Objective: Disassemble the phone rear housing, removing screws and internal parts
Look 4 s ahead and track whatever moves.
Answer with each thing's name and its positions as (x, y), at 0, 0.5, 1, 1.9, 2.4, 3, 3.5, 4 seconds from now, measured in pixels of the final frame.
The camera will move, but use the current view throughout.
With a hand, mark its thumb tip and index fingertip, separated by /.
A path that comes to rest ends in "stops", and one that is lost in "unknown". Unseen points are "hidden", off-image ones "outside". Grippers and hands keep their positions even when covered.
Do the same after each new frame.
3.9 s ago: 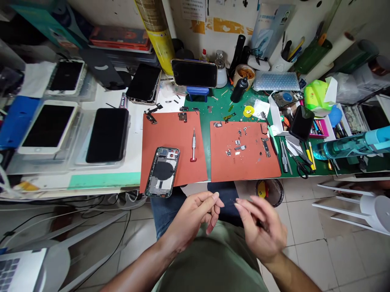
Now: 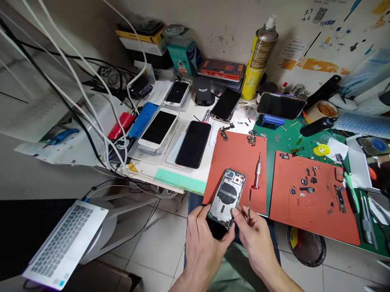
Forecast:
green phone rear housing with black coil: (226, 198) (222, 224) (218, 232) (188, 262) (162, 241) (155, 237) (160, 274) (164, 273)
metal tweezers: (249, 208) (254, 230) (279, 203) (270, 186) stops
red corded heat gun: hidden hidden hidden (157, 204) (161, 188) (164, 202) outside outside
left hand: (226, 220)/(208, 205) (208, 207)/(235, 209) (206, 215)/(237, 221) (174, 258)/(197, 241) (157, 237)/(172, 229) (149, 235)/(163, 227) (147, 276)/(168, 257) (170, 278)/(137, 280)
right hand: (235, 209)/(229, 213) (235, 236)/(230, 246) (277, 213)/(272, 206) (216, 217)/(219, 219) (173, 186)/(176, 181) (180, 198)/(183, 193) (207, 229)/(205, 202) (220, 247)/(218, 223)

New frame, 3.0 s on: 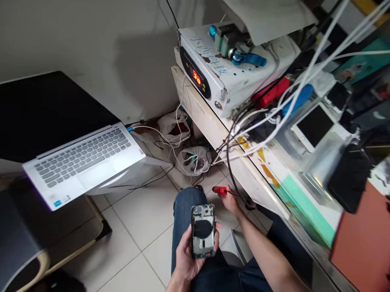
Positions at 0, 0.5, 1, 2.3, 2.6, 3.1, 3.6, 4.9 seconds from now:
green phone rear housing with black coil: (203, 230) outside outside outside outside outside outside outside
red corded heat gun: (221, 191) outside hidden hidden hidden hidden hidden hidden
left hand: (197, 222)/(214, 223) outside/(231, 280) outside outside outside outside outside outside
right hand: (217, 189)/(219, 184) outside/(352, 264) outside unknown

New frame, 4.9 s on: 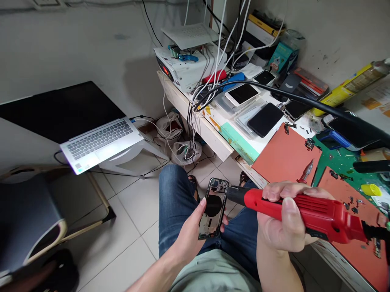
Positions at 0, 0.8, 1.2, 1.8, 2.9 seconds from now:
green phone rear housing with black coil: (213, 208) (213, 209) (214, 197) (216, 201) (217, 201)
red corded heat gun: (297, 211) (295, 213) (301, 216) (283, 206) (282, 201)
left hand: (206, 197)/(225, 211) (207, 198)/(225, 212) (211, 203)/(216, 201) (215, 209)/(212, 202) (216, 209)/(213, 201)
right hand: (286, 197)/(312, 195) (285, 198)/(309, 195) (294, 201)/(319, 197) (267, 189)/(291, 185) (294, 215)/(292, 184)

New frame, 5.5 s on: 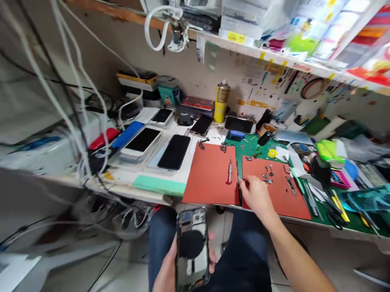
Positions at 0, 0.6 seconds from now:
green phone rear housing with black coil: (193, 247) (206, 218)
left hand: (184, 234)/(214, 236) (197, 206)/(207, 199)

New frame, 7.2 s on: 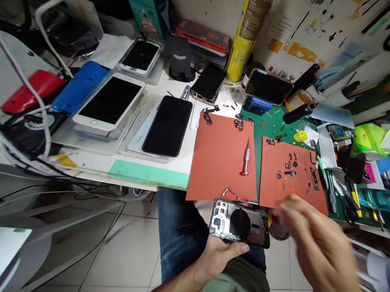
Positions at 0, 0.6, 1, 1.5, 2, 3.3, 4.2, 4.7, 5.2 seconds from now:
green phone rear housing with black coil: (239, 224) (223, 229) (214, 229) (234, 207) (249, 200) (282, 187) (274, 193) (273, 199) (272, 205)
metal tweezers: hidden (238, 187) (267, 223) hidden hidden hidden (342, 174) (318, 156) (332, 157)
small flex cable: (230, 194) (230, 194) (253, 214) (263, 213) (267, 212) (295, 208) (326, 169) (306, 152) (319, 155)
left hand: (246, 246)/(244, 216) (218, 249)/(224, 218) (208, 233)/(203, 209) (259, 229)/(259, 217) (270, 220)/(272, 215) (303, 207)/(298, 207) (296, 216)/(286, 207) unknown

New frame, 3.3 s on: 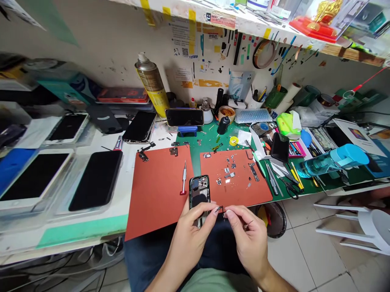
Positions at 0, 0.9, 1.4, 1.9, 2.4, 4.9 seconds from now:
green phone rear housing with black coil: (199, 199) (197, 206) (195, 212) (192, 218) (182, 251) (161, 233)
metal tweezers: hidden (259, 165) (253, 153) (254, 153) (225, 233) hidden
small flex cable: (222, 211) (251, 165) (245, 152) (246, 154) (242, 158) (242, 158)
left hand: (216, 210)/(219, 210) (213, 220)/(214, 214) unknown
right hand: (231, 212)/(223, 213) (252, 166)/(250, 170) (243, 150)/(247, 151) (251, 150)/(251, 157) (211, 236)/(215, 248) (233, 214)/(232, 205)

